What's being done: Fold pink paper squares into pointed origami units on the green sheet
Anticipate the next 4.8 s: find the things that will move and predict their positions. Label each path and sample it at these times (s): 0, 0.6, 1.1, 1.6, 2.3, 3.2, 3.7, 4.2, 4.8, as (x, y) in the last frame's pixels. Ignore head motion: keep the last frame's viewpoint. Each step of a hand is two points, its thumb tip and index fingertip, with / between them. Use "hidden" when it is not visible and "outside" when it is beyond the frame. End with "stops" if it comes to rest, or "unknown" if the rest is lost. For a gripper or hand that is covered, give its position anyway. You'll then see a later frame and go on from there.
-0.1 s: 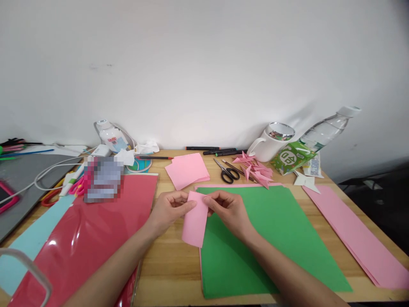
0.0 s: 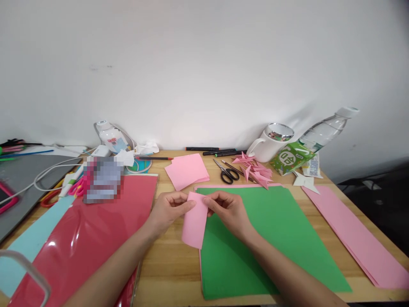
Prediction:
creased pink paper square: (195, 221) (196, 225) (194, 231) (197, 220) stops
left hand: (197, 203)/(197, 204) (195, 202)/(192, 210) (194, 199)/(190, 213) (201, 208)/(199, 218) (202, 214)/(200, 219) (203, 221)/(204, 216) (204, 222)/(205, 215) (204, 222)/(207, 212) (204, 222)/(208, 211)

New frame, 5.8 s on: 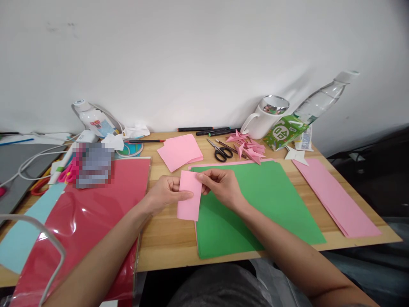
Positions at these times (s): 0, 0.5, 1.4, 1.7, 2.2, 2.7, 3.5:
left hand: (196, 196)/(198, 190) (196, 193)/(196, 186) (195, 192)/(196, 183) (194, 190)/(191, 185) stops
right hand: (196, 173)/(198, 183) (193, 183)/(196, 181) (193, 187)/(192, 182) (192, 190)/(197, 182) (193, 188)/(196, 182) (193, 189)/(198, 182) (191, 191)/(194, 186)

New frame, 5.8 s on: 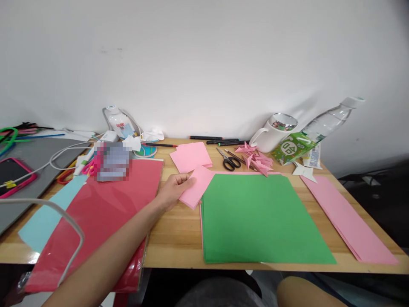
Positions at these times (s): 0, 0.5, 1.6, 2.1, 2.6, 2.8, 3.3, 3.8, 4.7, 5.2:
creased pink paper square: (197, 187) (200, 200) (203, 192) (205, 197) (205, 197) (204, 197) (205, 201) (204, 197) (201, 190) (198, 186)
left hand: (201, 181)/(195, 187) (206, 193)/(194, 201) (200, 181)/(194, 190) (204, 184)/(197, 196) (204, 183)/(197, 196) (203, 184)/(196, 196) (203, 185)/(194, 198) (200, 182)/(191, 195) (194, 177)/(187, 190) (194, 174)/(187, 186)

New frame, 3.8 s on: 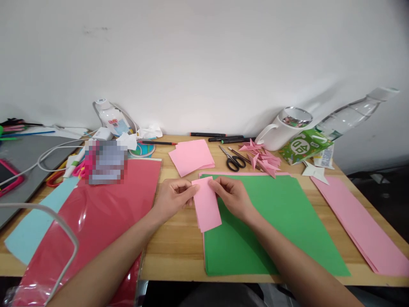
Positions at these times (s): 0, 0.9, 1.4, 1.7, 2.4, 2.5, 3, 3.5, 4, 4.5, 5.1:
creased pink paper square: (206, 205) (203, 196) (200, 192) (202, 191) (204, 192) (205, 196) (204, 207) (201, 199) (208, 197) (212, 184) (207, 187)
left hand: (202, 187)/(192, 201) (195, 181)/(187, 196) (195, 179)/(187, 191) (196, 179)/(189, 191) (199, 187)/(196, 188) (200, 193)/(201, 190) (202, 192)/(201, 197) (200, 187)/(198, 191) (195, 189)/(196, 192) (198, 177)/(201, 177) (202, 186)/(204, 187)
right hand: (209, 181)/(218, 195) (205, 186)/(210, 196) (204, 187)/(212, 198) (204, 188)/(213, 197) (209, 183)/(211, 192) (209, 188)/(211, 195) (211, 197)/(206, 203) (208, 188)/(205, 186) (211, 188)/(210, 192) (218, 178)/(218, 178) (217, 179)/(215, 176)

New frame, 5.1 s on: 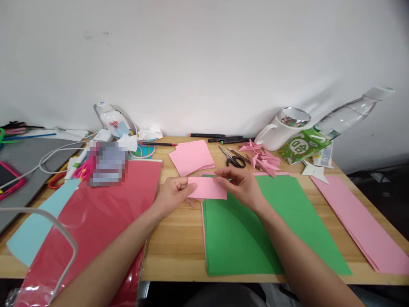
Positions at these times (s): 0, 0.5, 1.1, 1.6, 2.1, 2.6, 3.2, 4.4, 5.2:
creased pink paper square: (207, 188) (199, 179) (207, 198) (199, 193) (199, 189) (202, 185) (199, 183) (226, 182) (238, 215)
left hand: (202, 186)/(204, 187) (196, 179)/(196, 179) (203, 190)/(199, 201) (192, 181)/(177, 197) (196, 177)/(200, 177) (202, 199)/(204, 173) (205, 191)/(200, 170) (200, 193)/(218, 185) (236, 241)/(238, 236)
right hand: (217, 179)/(215, 176) (230, 169)/(228, 170) (209, 189)/(207, 194) (219, 182)/(217, 187) (200, 207)/(201, 192) (203, 201)/(205, 179) (209, 196)/(205, 181) (235, 178)/(224, 173) (252, 217)/(242, 212)

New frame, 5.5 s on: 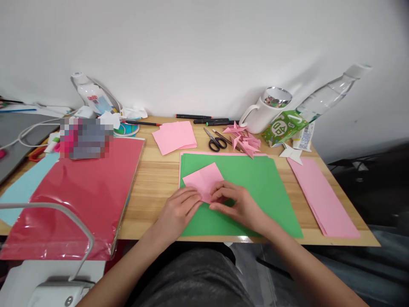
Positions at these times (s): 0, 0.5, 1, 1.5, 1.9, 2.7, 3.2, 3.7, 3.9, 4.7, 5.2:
left hand: (201, 203)/(206, 199) (197, 203)/(201, 200) (197, 224)/(207, 211) (201, 223)/(208, 207) (200, 223)/(208, 207) (202, 222)/(207, 206) (206, 223)/(210, 203) (209, 232)/(212, 203) stops
right hand: (210, 206)/(211, 206) (207, 204)/(209, 205) (208, 194)/(210, 198) (214, 198)/(208, 197) (218, 202)/(207, 197) (217, 202)/(207, 198) (225, 214)/(214, 203) (227, 215)/(213, 205) (227, 216)/(215, 205) (224, 202)/(216, 188) (225, 197)/(219, 187)

